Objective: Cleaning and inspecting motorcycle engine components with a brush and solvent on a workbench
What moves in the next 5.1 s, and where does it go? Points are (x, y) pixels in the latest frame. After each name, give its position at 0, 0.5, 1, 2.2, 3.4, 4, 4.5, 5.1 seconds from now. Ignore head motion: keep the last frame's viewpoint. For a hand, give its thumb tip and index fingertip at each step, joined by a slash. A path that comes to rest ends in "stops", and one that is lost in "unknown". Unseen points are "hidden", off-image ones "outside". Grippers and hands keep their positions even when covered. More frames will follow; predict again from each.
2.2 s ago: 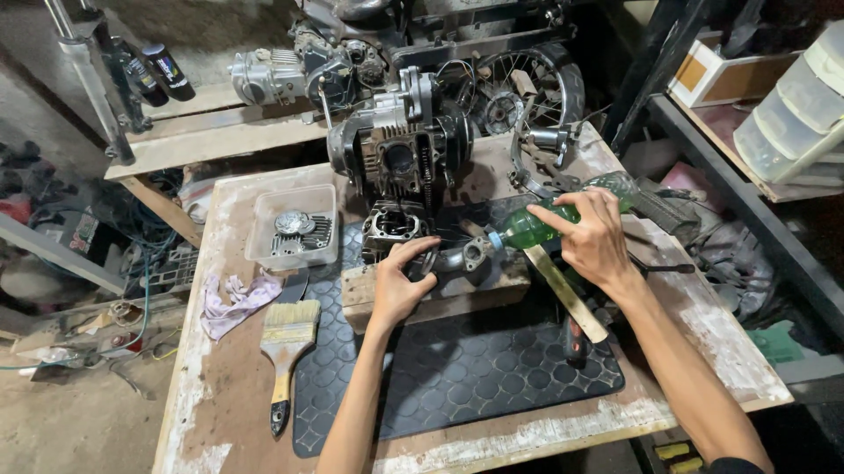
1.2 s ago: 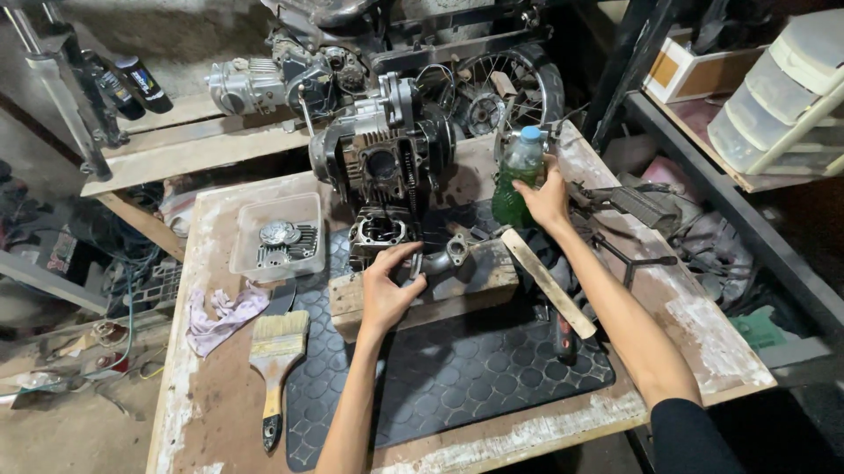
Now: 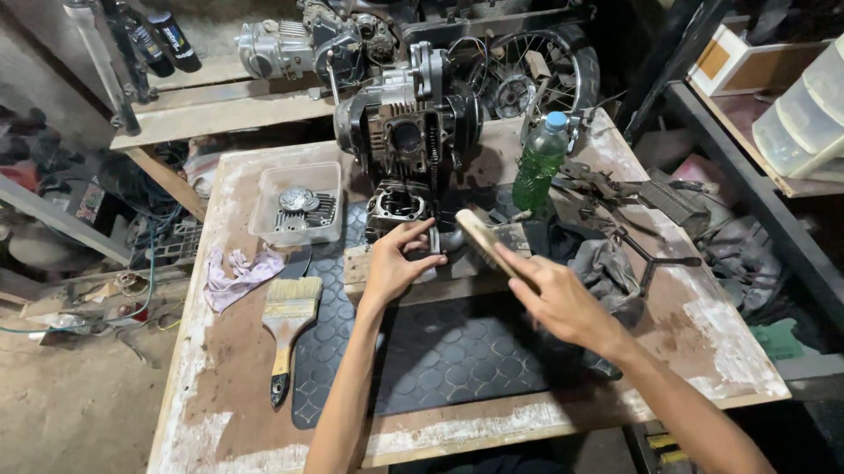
wooden-handled wire brush: (504, 259) (458, 232) (492, 262) (509, 244) (494, 260) (478, 244) (504, 250) (489, 236)
left hand: (445, 261)/(434, 220) (448, 266)/(433, 224) (448, 261)/(432, 223) (448, 263)/(439, 227) (449, 260)/(435, 227) (448, 257)/(429, 229) (445, 255)/(436, 234) (444, 268)/(453, 248)
right hand: (514, 287)/(496, 250) (460, 259)/(449, 224) (501, 301)/(480, 262) (521, 281)/(509, 245) (504, 299)/(484, 263) (498, 272)/(471, 241) (511, 282)/(497, 245) (497, 267)/(484, 228)

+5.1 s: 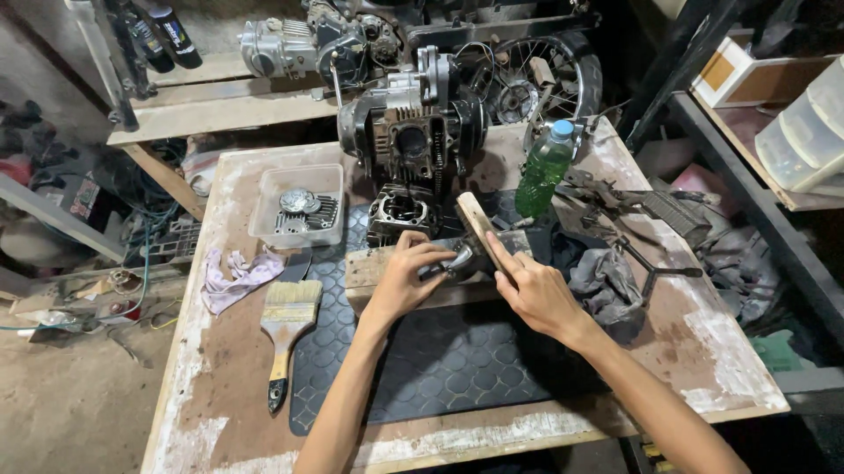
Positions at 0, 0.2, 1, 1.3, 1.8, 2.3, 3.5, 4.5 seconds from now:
wooden-handled wire brush: (493, 246) (489, 246) (493, 262) (504, 276) (466, 246) (518, 277) (491, 268) (506, 280)
right hand: (498, 275)/(486, 235) (496, 279)/(482, 242) (504, 292)/(484, 259) (510, 311)/(499, 270) (473, 277)/(454, 238) (526, 313)/(513, 277) (492, 298)/(485, 257) (506, 312)/(498, 270)

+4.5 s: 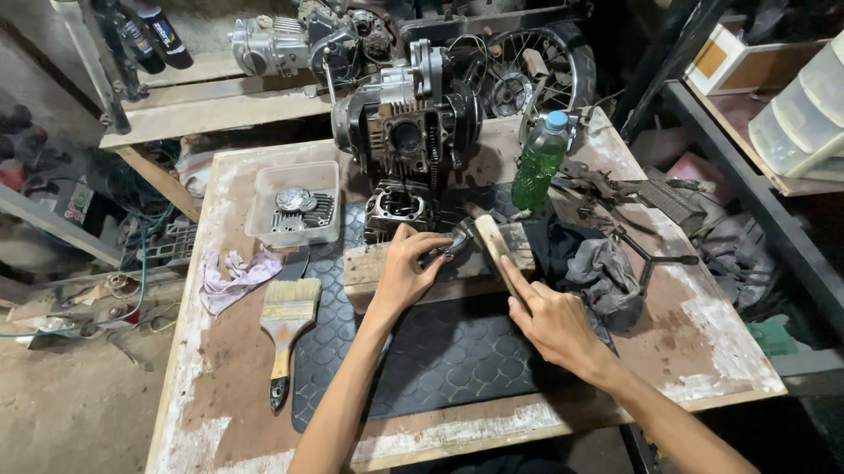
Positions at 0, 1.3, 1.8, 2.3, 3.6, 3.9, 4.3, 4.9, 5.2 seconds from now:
wooden-handled wire brush: (509, 270) (476, 228) (503, 272) (478, 247) (489, 244) (524, 254) (491, 246) (501, 249) (506, 253)
left hand: (445, 259)/(452, 241) (445, 258)/(452, 241) (444, 252)/(444, 237) (445, 253)/(443, 236) (438, 250)/(437, 234) (440, 254)/(440, 237) (440, 252)/(438, 236) (446, 224)/(450, 220) (453, 230)/(456, 224)
right hand: (510, 302)/(501, 260) (476, 252)/(467, 213) (508, 305)/(494, 264) (487, 280)/(466, 240) (513, 266)/(480, 243) (545, 281)/(524, 252) (506, 269)/(481, 238) (502, 273)/(491, 234) (506, 274)/(497, 238)

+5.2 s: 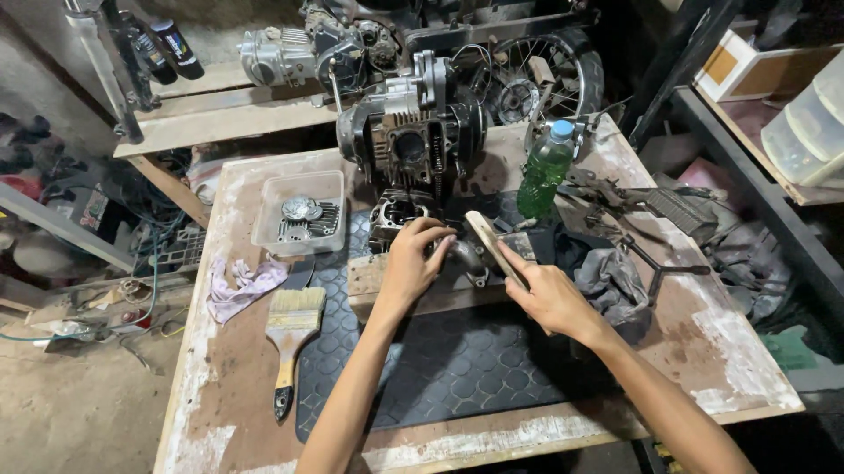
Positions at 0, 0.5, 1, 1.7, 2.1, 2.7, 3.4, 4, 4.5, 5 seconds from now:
wooden-handled wire brush: (508, 262) (511, 266) (497, 256) (492, 251) (500, 258) (501, 257) (537, 267) (488, 241) (515, 280) (484, 251)
left hand: (454, 238)/(457, 233) (450, 259)/(451, 236) (451, 257)/(452, 234) (451, 257)/(453, 233) (452, 258)/(451, 233) (451, 259)/(451, 233) (450, 259)/(451, 233) (450, 259)/(449, 234) (451, 258)/(448, 230) (447, 262)/(421, 216)
right hand: (508, 284)/(499, 247) (522, 297)/(505, 258) (506, 290)/(489, 250) (496, 270)/(485, 239) (507, 283)/(495, 252) (505, 273)/(493, 246) (547, 296)/(537, 268) (489, 257)/(477, 234) (527, 306)/(514, 277) (499, 279)/(480, 243)

